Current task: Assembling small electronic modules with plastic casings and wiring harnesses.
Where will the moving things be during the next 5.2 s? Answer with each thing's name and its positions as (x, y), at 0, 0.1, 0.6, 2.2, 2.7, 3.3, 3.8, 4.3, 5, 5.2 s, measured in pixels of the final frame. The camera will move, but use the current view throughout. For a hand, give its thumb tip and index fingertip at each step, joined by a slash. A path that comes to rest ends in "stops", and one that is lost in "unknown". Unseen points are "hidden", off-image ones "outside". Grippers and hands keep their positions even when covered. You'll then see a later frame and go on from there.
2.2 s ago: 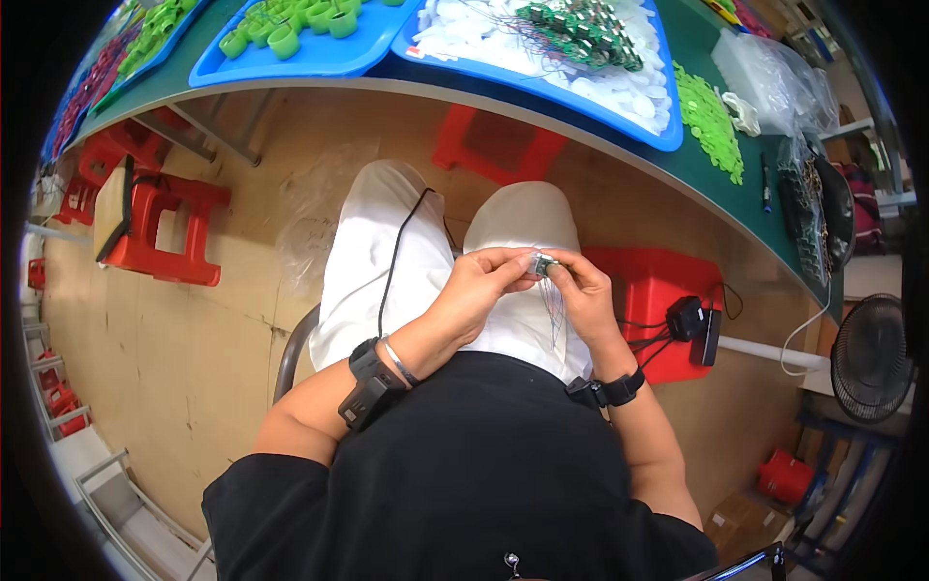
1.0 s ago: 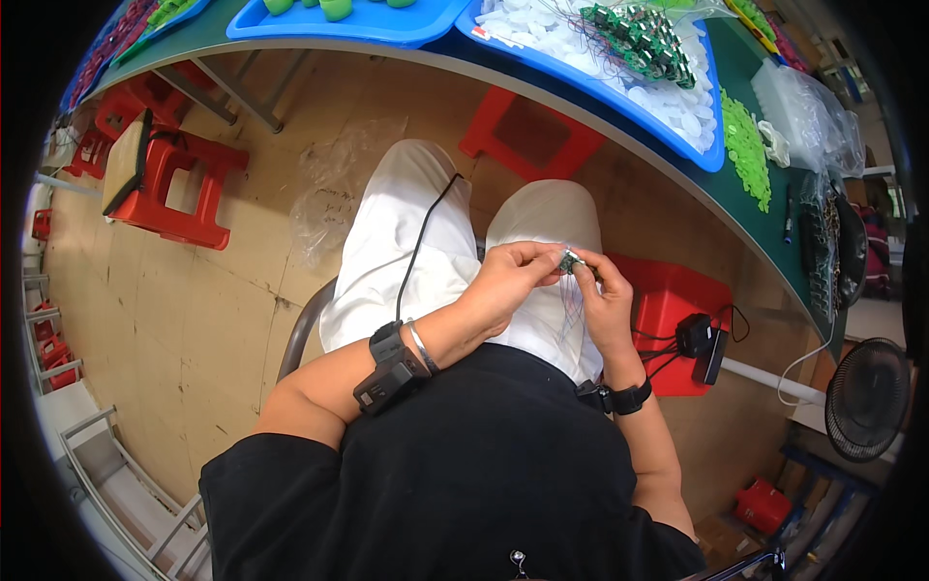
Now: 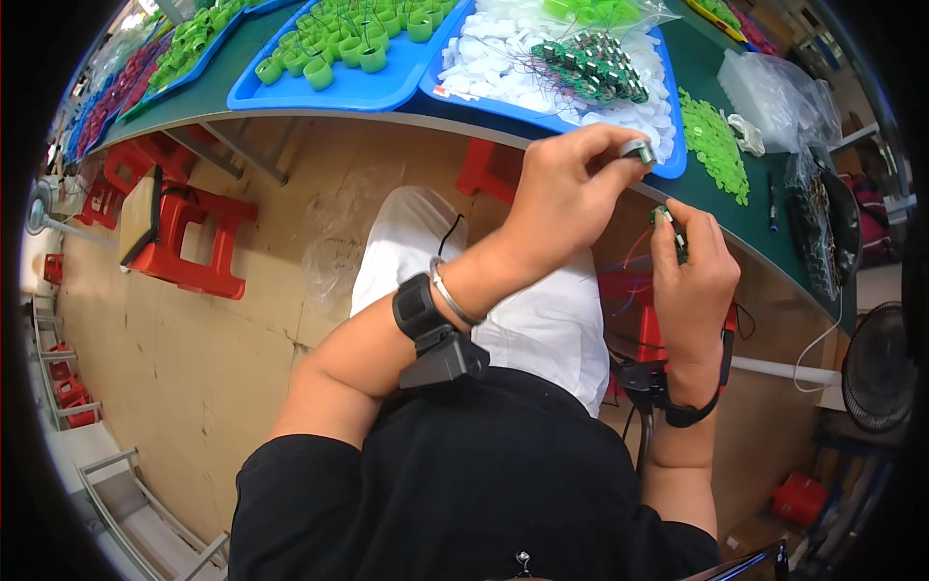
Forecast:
small green circuit board with wires: (644, 153) (646, 132) hidden (607, 107) stops
small green circuit board with wires: (662, 216) (678, 213) (663, 228) (603, 264) (583, 270) (584, 272) (585, 267) (588, 232) (576, 100) (576, 100)
small green circuit board with wires: hidden hidden hidden hidden hidden hidden hidden (592, 260) (624, 246) (632, 248)
round white plastic casing: (636, 148) (641, 126) hidden hidden hidden hidden hidden hidden hidden hidden
round white plastic casing: hidden hidden hidden (586, 265) (577, 262) (577, 268) (578, 267) (584, 230) hidden hidden
left hand: (638, 170)/(641, 151) (645, 143)/(643, 126) (617, 106)/(617, 90) (580, 277)/(592, 248) (573, 260)/(585, 259) (575, 263)/(587, 267) (579, 272)/(586, 272) (567, 228)/(586, 212) (638, 117)/(645, 110) (646, 121)/(648, 118)
right hand: (667, 217)/(676, 201) (681, 215)/(687, 203) (669, 230)/(670, 214) (610, 269)/(600, 259) (596, 272)/(596, 262) (595, 273)/(594, 262) (592, 273)/(593, 262) (598, 267)/(602, 239) (633, 252)/(629, 228) (641, 253)/(636, 231)

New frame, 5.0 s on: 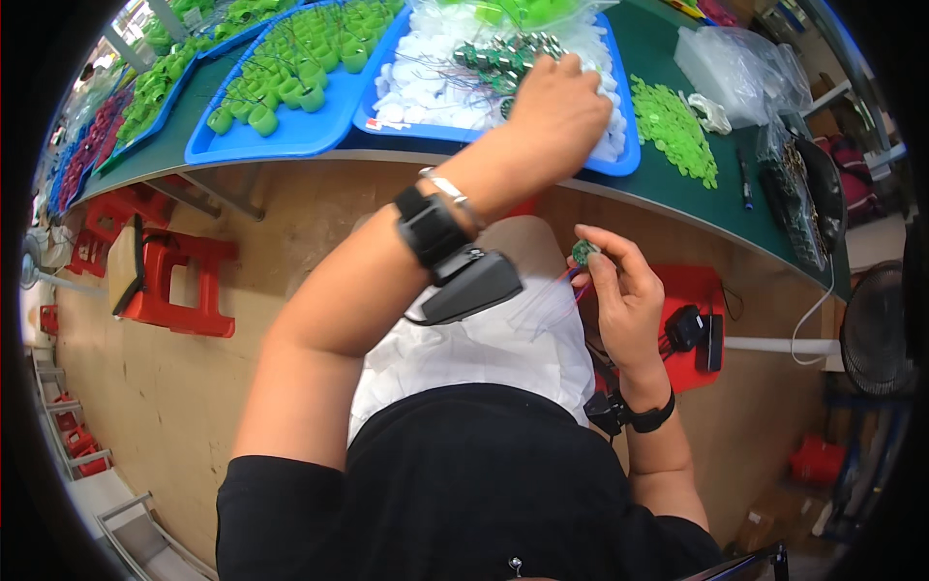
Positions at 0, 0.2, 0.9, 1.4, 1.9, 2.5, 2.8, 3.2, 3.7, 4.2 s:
small green circuit board with wires: (584, 253) (593, 254) (569, 280) (555, 283) (549, 279) (549, 278) (586, 258) (639, 195) (621, 189) hidden
small green circuit board with wires: hidden hidden hidden hidden hidden hidden hidden (653, 217) (647, 251) (607, 247)
round white plastic casing: hidden hidden (550, 268) (542, 274) (542, 275) (537, 276) (582, 255) (630, 189) (617, 188) hidden
left hand: (588, 116)/(596, 106) (597, 118)/(600, 115) (543, 268)/(548, 250) (533, 270)/(551, 265) (533, 270)/(550, 268) (538, 285)/(542, 266) (560, 262)/(577, 239) (628, 209)/(634, 198) (606, 185)/(616, 177) (605, 110)/(606, 104)
right hand: (594, 258)/(587, 234) (603, 258)/(594, 236) (580, 277)/(575, 259) (565, 282)/(560, 273) (562, 280)/(561, 270) (549, 292)/(550, 270) (585, 261)/(583, 240) (640, 217)/(645, 186) (645, 253)/(647, 226) (615, 248)/(608, 228)

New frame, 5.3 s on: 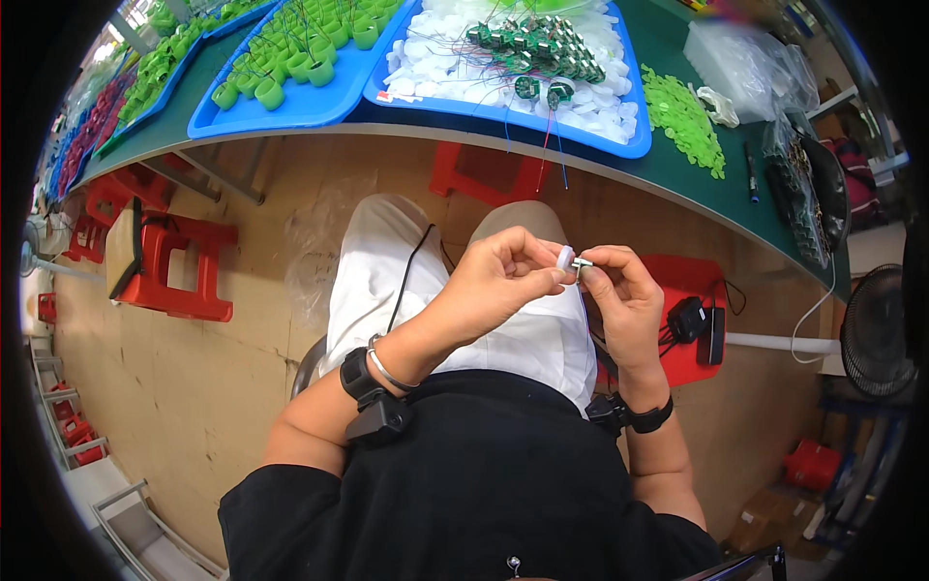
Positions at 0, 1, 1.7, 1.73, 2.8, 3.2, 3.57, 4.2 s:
small green circuit board with wires: (581, 264) (568, 266) (562, 267) (562, 267) (552, 261) (586, 233) (669, 168) hidden
round white plastic casing: (565, 260) (550, 259) (554, 263) (554, 263) (544, 260) (581, 228) (665, 163) hidden
left hand: (556, 270)/(557, 262) (544, 261)/(547, 250) (549, 263)/(554, 257) (549, 263)/(554, 257) (545, 267)/(547, 253) (568, 226)/(583, 211) (589, 41)/(605, 13) (528, 8)/(517, 6)
right hand: (588, 271)/(585, 258) (572, 270)/(572, 262) (573, 271)/(578, 262) (573, 271)/(578, 262) (568, 271)/(567, 257) (593, 230)/(592, 200) (687, 176)/(676, 147) (505, 229)/(503, 202)

